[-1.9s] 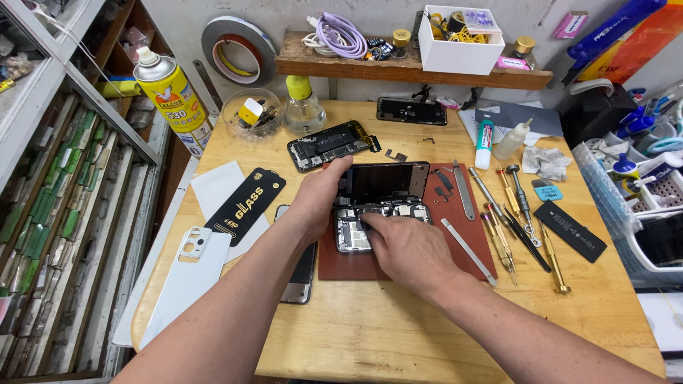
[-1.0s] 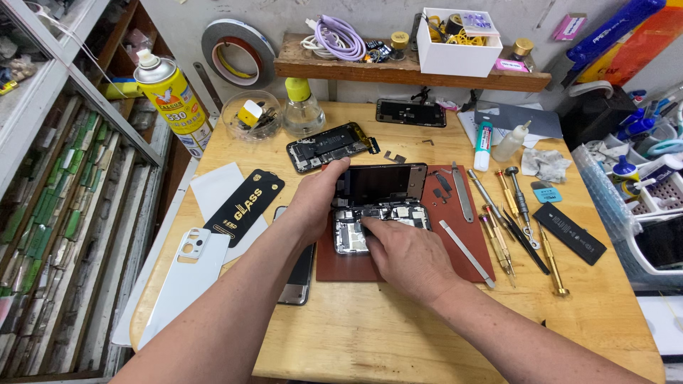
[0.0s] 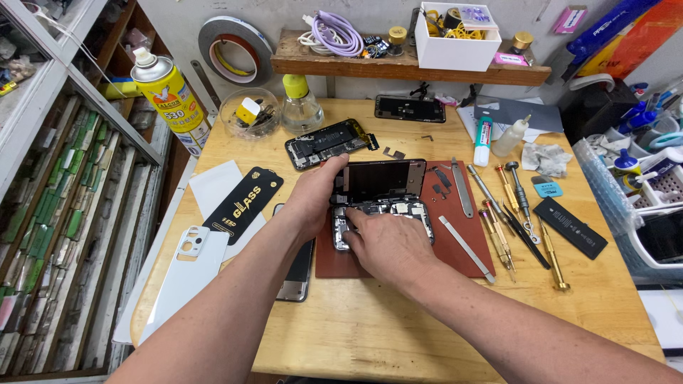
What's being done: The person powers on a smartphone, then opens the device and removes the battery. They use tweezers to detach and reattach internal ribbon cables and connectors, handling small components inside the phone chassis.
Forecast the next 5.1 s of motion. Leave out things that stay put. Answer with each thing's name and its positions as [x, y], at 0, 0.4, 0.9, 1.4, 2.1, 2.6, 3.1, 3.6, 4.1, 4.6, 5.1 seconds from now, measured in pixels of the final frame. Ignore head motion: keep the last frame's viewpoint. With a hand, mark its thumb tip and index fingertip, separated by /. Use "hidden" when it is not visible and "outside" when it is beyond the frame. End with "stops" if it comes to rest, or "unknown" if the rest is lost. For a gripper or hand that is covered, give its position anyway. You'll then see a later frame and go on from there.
small phone camera module with flex cable: [301, 148] [301, 148] [301, 148] [301, 148] [301, 148] [301, 148] [301, 148] [301, 148] [301, 148] [301, 148] [319, 131]
right hand: [346, 236]/[349, 215] [347, 234]/[344, 218] [368, 215]/[374, 213] [465, 187]/[468, 183] [446, 191]/[446, 183] [439, 208]/[439, 203] [435, 212]/[433, 209] [434, 218]/[433, 215] [401, 226]/[399, 223] [343, 134]/[344, 131] [316, 148]/[316, 142]

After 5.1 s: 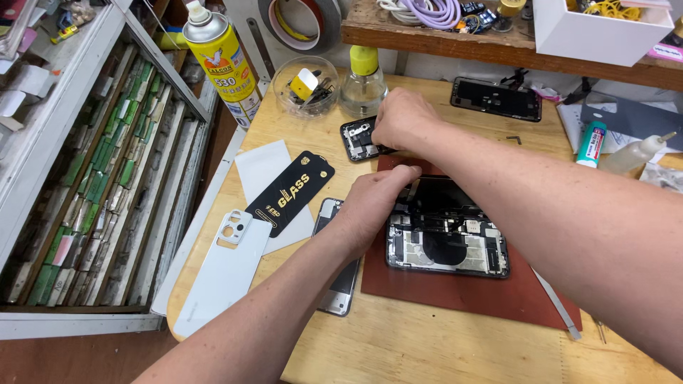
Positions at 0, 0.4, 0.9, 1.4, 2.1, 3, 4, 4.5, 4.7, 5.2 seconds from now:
small phone camera module with flex cable: [395, 127] [423, 111] [434, 242] [414, 230] [409, 232] stops
right hand: [378, 139]/[378, 132] [442, 121]/[445, 114] [440, 249]/[439, 238] [423, 238]/[423, 228] [419, 247]/[419, 233] [405, 250]/[406, 239] [414, 244]/[414, 230] [421, 243]/[422, 236] [419, 240]/[421, 233] [415, 239]/[418, 234]

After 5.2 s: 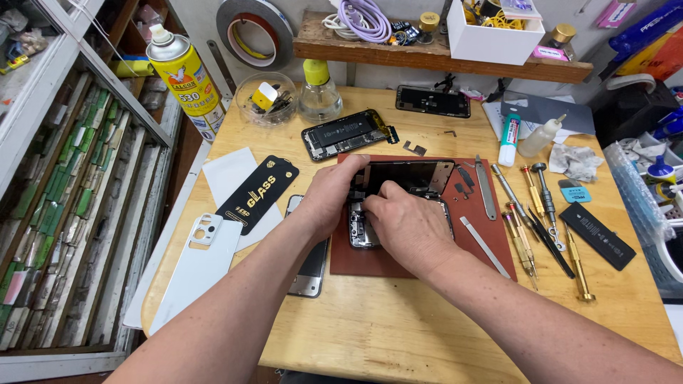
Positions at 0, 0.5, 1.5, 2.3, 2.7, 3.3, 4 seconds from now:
right hand: [370, 216]/[373, 213] [370, 225]/[371, 213] [367, 233]/[365, 225] [373, 220]/[374, 210] stops

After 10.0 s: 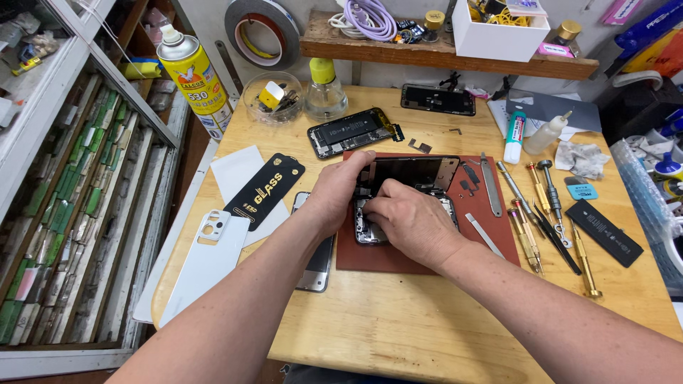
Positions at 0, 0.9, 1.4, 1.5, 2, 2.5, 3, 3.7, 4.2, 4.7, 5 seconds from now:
right hand: [374, 219]/[368, 214] [370, 224]/[370, 212] [378, 233]/[375, 225] [378, 231]/[374, 224] [378, 233]/[374, 224] [373, 235]/[372, 226] [371, 232]/[372, 224] [366, 234]/[370, 226] [367, 234]/[367, 226] [375, 233]/[362, 227] [375, 233]/[362, 227]

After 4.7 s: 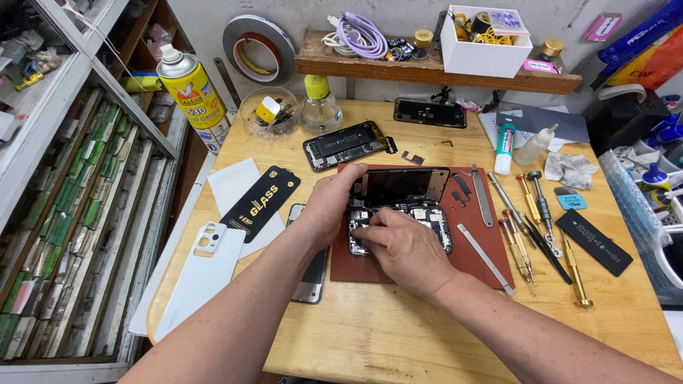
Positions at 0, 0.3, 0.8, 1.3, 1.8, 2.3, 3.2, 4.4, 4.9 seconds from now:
right hand: [369, 244]/[357, 238] [369, 244]/[357, 238] [368, 244]/[358, 239] [368, 243]/[357, 239] [365, 242]/[362, 238] [362, 244]/[363, 239] [367, 247]/[361, 237] [394, 234]/[390, 227] [392, 236]/[389, 227]

